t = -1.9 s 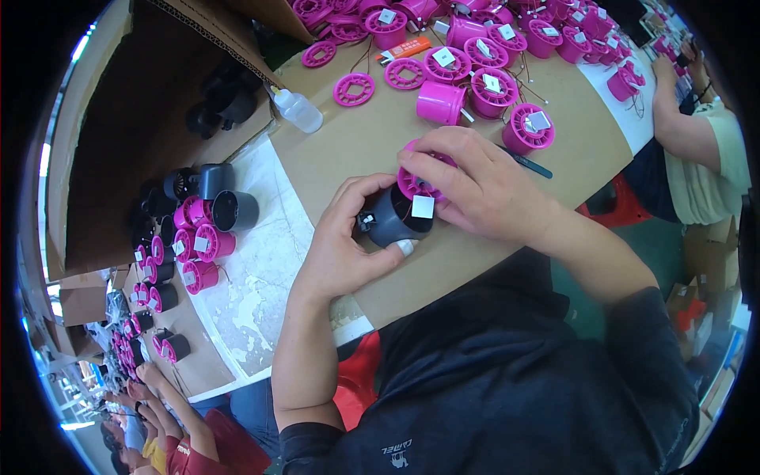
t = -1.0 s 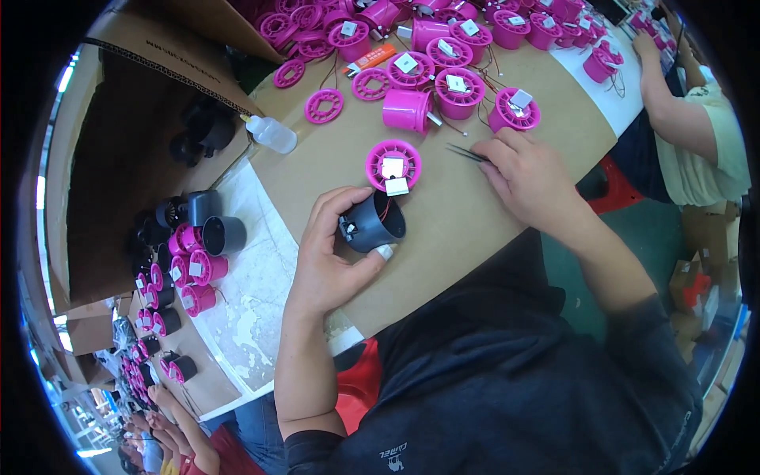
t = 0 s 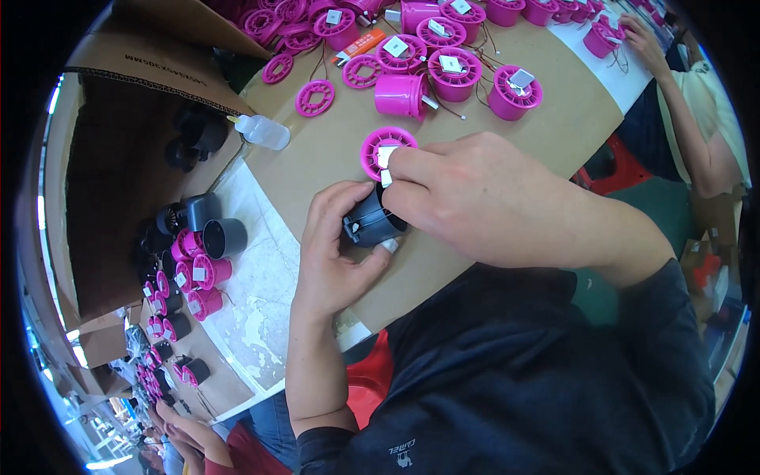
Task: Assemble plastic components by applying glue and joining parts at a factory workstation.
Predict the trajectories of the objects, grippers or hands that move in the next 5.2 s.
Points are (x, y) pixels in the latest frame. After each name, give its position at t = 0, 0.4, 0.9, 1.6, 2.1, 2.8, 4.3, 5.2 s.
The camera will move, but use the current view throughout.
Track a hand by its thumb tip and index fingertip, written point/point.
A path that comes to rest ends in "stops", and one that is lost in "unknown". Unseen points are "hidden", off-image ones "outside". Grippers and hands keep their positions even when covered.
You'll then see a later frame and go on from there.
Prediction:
pink motor housing with wires: (387, 153) (387, 153) (387, 153) (387, 153) (387, 153) (365, 187) (329, 171) (321, 196)
black plastic shell: (374, 217) (376, 220) (378, 218) (359, 222) (354, 227) (351, 224) (318, 206) (292, 216)
dark metal tweezers: (380, 216) (380, 219) (397, 207) (373, 235) (373, 215) hidden (456, 153) (456, 153)
left hand: (384, 247)/(373, 186) (384, 247)/(375, 187) (392, 243)/(375, 187) (369, 225)/(353, 185) (337, 213)/(334, 185) (330, 212)/(335, 185) (288, 195)/(291, 170) (279, 214)/(274, 184)
right hand: (431, 203)/(419, 195) (421, 212)/(412, 204) (427, 217)/(416, 213) (406, 237)/(395, 232) (406, 213)/(394, 207) (391, 208)/(338, 165) (321, 197)/(310, 151) (323, 223)/(297, 171)

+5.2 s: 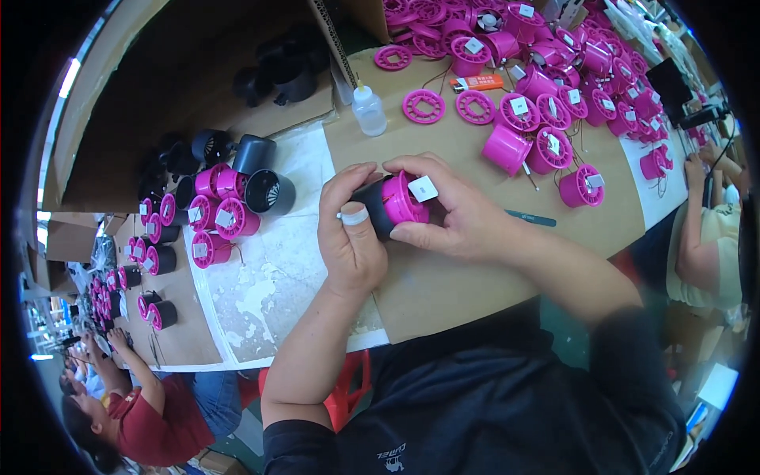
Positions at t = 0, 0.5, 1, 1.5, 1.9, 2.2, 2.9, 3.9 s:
pink motor housing with wires: (405, 201) (405, 203) (402, 199) (400, 197) (396, 205) (402, 193) (395, 205) (401, 185)
black plastic shell: (375, 208) (374, 205) (373, 204) (372, 201) (374, 202) (368, 195) (372, 207) (367, 184)
left hand: (363, 200)/(369, 169) (368, 198)/(363, 159) (366, 198)/(370, 172) (364, 198)/(368, 174) (365, 197)/(366, 168) (367, 197)/(361, 163) (358, 195)/(359, 172) (386, 202)/(353, 156)
right hand: (397, 227)/(393, 167) (404, 232)/(396, 175) (403, 226)/(395, 172) (401, 229)/(389, 171) (396, 235)/(386, 177) (400, 221)/(391, 166) (394, 232)/(391, 182) (416, 179)/(411, 124)

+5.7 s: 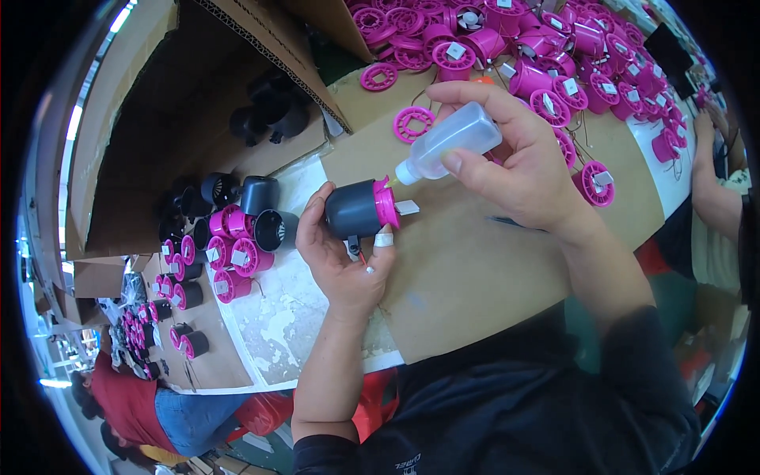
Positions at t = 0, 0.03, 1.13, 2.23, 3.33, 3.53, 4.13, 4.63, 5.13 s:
pink motor housing with wires: (386, 204) (386, 204) (337, 196) (347, 196) (323, 198) (316, 196) (368, 202) (390, 208) (383, 239)
black plastic shell: (353, 210) (353, 210) (356, 221) (365, 227) (336, 229) (325, 228) (359, 227) (360, 224) (357, 254)
translucent glue bottle: (451, 142) (452, 143) (455, 149) (434, 172) (431, 193) (423, 164) (410, 153) stops
left hand: (385, 234)/(319, 197) (385, 234)/(320, 198) (316, 219)/(339, 190) (322, 220)/(352, 195) (293, 220)/(307, 194) (290, 219)/(294, 196) (334, 217)/(334, 197) (346, 230)/(350, 201) (324, 256)/(344, 233)
right hand: (453, 161)/(433, 93) (453, 161)/(432, 93) (457, 166)/(439, 94) (437, 199)/(417, 123) (452, 202)/(415, 170) (436, 190)/(409, 149) (424, 174)/(417, 114) (402, 250)/(377, 184) (397, 275)/(370, 215)

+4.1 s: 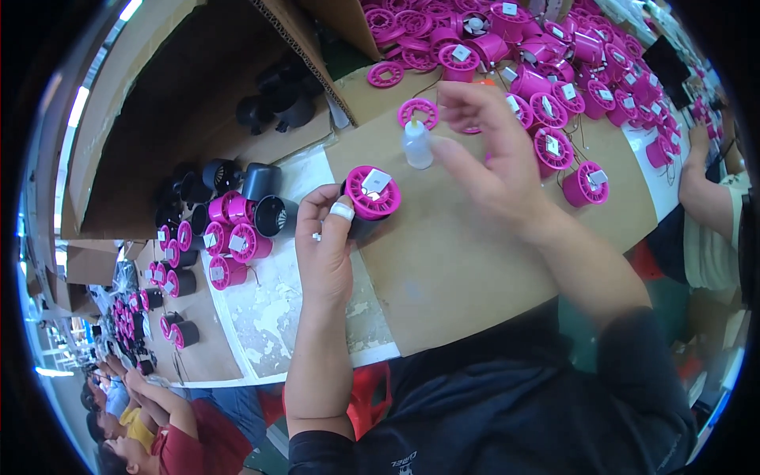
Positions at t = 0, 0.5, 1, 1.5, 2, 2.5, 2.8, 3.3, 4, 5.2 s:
pink motor housing with wires: (372, 191) (395, 196) (386, 225) (382, 234) (379, 241) (388, 219) (391, 226) (391, 217) (392, 211) (195, 282)
black plastic shell: (362, 215) (364, 210) (360, 238) (357, 245) (354, 245) (365, 215) (367, 221) (368, 214) (378, 192) (206, 285)
left hand: (339, 203)/(339, 185) (351, 214)/(356, 187) (328, 238)/(348, 217) (321, 249)/(340, 226) (307, 230)/(338, 212) (305, 209)/(318, 188) (303, 205)/(307, 190) (335, 204)/(335, 183) (385, 221)/(362, 181) (191, 291)/(197, 287)
right hand: (431, 163)/(427, 106) (405, 237)/(384, 171) (399, 262)/(375, 201) (397, 253)/(373, 205) (398, 232)/(370, 210) (402, 215)/(380, 192) (404, 221)/(382, 196) (403, 214)/(382, 190) (405, 215)/(384, 179) (395, 251)/(376, 235)

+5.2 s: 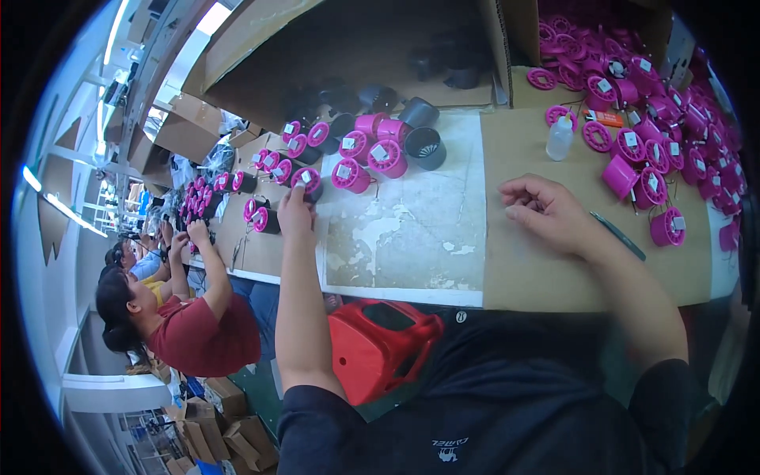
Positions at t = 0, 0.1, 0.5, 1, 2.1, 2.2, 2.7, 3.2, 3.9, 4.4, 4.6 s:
black plastic shell: (424, 147) (424, 147) (424, 147) (503, 186) (532, 183) (532, 183) (532, 183) (532, 183) (532, 183) (529, 197) (533, 203)
pink motor housing with wires: (620, 177) (620, 177) (620, 177) (620, 175) (544, 231) (542, 234) (567, 230) (576, 221) (615, 181) (589, 178) (582, 179)
left hand: (296, 187)/(300, 189) (297, 184)/(302, 187) (377, 184)/(366, 168) (487, 215)/(492, 195) (548, 247)/(553, 215) (543, 244)/(550, 218) (544, 252)/(558, 218) (531, 234)/(533, 228) (529, 204)/(512, 156) (535, 225)/(523, 169) (538, 232)/(529, 173)
right hand: (513, 216)/(501, 197) (514, 216)/(502, 198) (510, 216)/(501, 201) (621, 200)/(626, 174) (575, 271)/(568, 214) (569, 272)/(562, 216) (562, 253)/(565, 211) (572, 244)/(579, 203) (601, 198)/(624, 159) (582, 194)/(606, 151) (577, 197)/(600, 154)

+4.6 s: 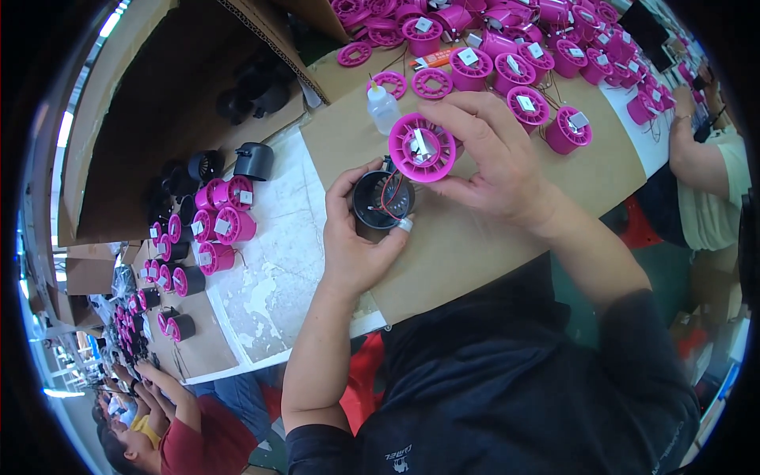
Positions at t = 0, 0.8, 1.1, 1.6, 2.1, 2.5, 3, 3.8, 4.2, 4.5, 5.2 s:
black plastic shell: (384, 198) (377, 192) (377, 192) (342, 197) (353, 197) (364, 196) (379, 195) stops
pink motor housing with wires: (422, 147) (435, 170) (434, 208) (493, 159) (483, 154) (483, 159) (484, 165) (511, 175) (512, 172) (526, 169) (520, 174)
left hand: (406, 222)/(365, 168) (381, 245)/(372, 227) (363, 219)/(353, 213) (330, 208)/(305, 173) (390, 218)/(349, 161) (413, 224)/(374, 160) (327, 211)/(305, 165) (203, 459)/(180, 419) (156, 385)/(158, 353) (140, 351)/(153, 328) (146, 370)/(162, 359)
right hand: (425, 169)/(423, 110) (435, 215)/(428, 138) (434, 220)/(430, 182) (474, 182)/(505, 129) (461, 172)/(494, 128) (443, 159)/(465, 122) (470, 185)/(492, 145) (497, 204)/(514, 144) (500, 202)/(517, 143) (501, 205)/(517, 146) (501, 208)/(514, 150)

